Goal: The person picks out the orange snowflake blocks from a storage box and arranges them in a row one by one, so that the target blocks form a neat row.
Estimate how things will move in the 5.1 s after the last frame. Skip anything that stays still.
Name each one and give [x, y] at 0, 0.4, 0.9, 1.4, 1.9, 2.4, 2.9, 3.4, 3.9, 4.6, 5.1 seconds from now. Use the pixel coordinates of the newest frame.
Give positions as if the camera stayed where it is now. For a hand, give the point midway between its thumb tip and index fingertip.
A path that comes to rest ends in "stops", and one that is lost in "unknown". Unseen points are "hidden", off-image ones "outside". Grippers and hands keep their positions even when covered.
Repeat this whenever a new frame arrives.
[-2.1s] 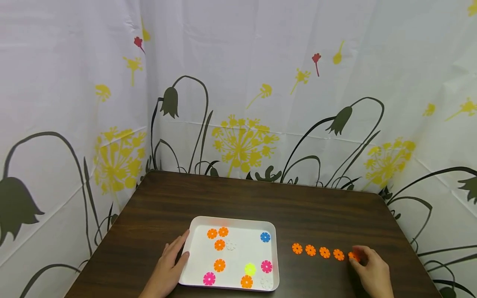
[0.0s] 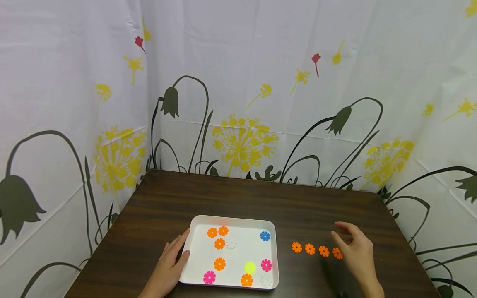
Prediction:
right hand: [322, 226] [308, 221] [296, 221] [282, 219] [268, 218] [255, 216] [246, 218] [239, 220] [228, 221] [217, 224] [211, 227]

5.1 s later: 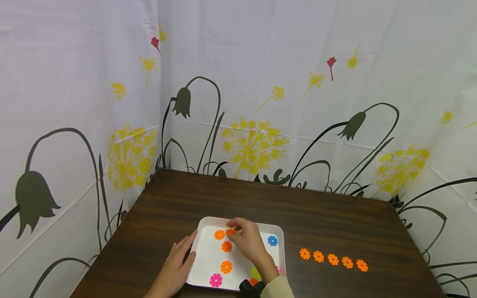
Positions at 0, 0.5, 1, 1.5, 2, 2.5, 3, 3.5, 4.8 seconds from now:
orange snowflake block: [230, 233] [231, 233] [232, 235] [232, 237] [233, 238] [233, 238] [252, 233] [263, 236] [289, 244]
right hand: [219, 228] [218, 231] [221, 234] [220, 236] [222, 238] [223, 239] [238, 232] [249, 234] [272, 242]

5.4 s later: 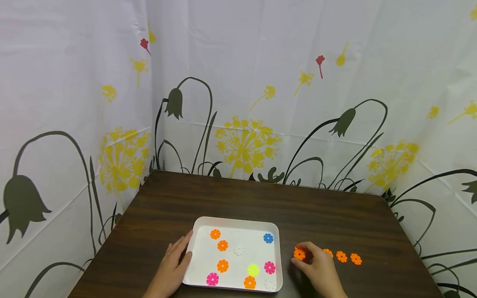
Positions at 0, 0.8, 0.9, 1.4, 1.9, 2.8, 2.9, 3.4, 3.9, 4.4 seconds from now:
orange snowflake block: [300, 253] [302, 263] stops
right hand: [283, 252] [287, 262] [287, 262] [287, 263] [288, 263] [253, 231] [249, 231] [234, 231] [220, 229] [211, 234]

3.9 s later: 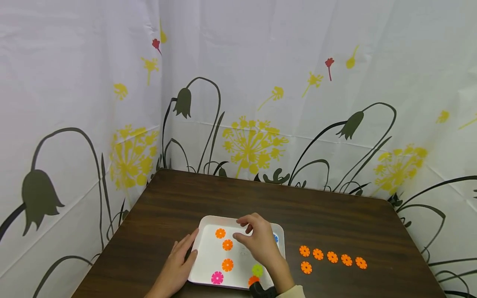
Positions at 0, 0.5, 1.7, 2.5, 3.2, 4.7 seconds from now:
orange snowflake block: [227, 245] [227, 245] [227, 243] [228, 243] [234, 236] [282, 230]
right hand: [226, 228] [217, 233] [215, 244] [216, 245] [221, 234] [268, 229]

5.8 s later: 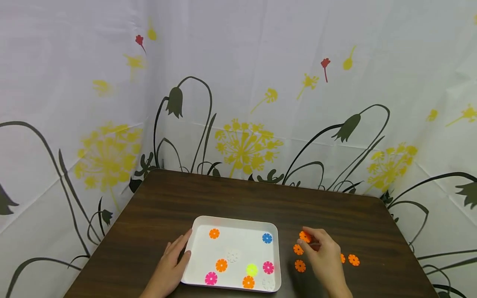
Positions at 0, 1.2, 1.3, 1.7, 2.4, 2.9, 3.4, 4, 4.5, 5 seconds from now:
orange snowflake block: [305, 237] [315, 267] stops
right hand: [289, 233] [301, 266] [299, 267] [300, 268] [300, 267] [297, 248] [279, 227] [266, 216] [248, 215] [240, 217]

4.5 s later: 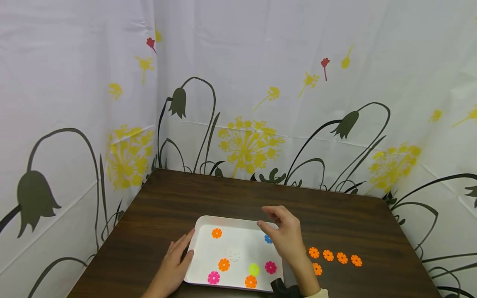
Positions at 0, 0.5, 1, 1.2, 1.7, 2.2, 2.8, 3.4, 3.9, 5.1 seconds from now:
orange snowflake block: [224, 265] [224, 265] [224, 265] [224, 265] [224, 265] [224, 265] [224, 265] [224, 264] [224, 262] [253, 252]
right hand: [250, 215] [242, 217] [229, 223] [225, 225] [217, 237] [216, 240] [211, 253] [212, 259] [213, 259] [241, 251]

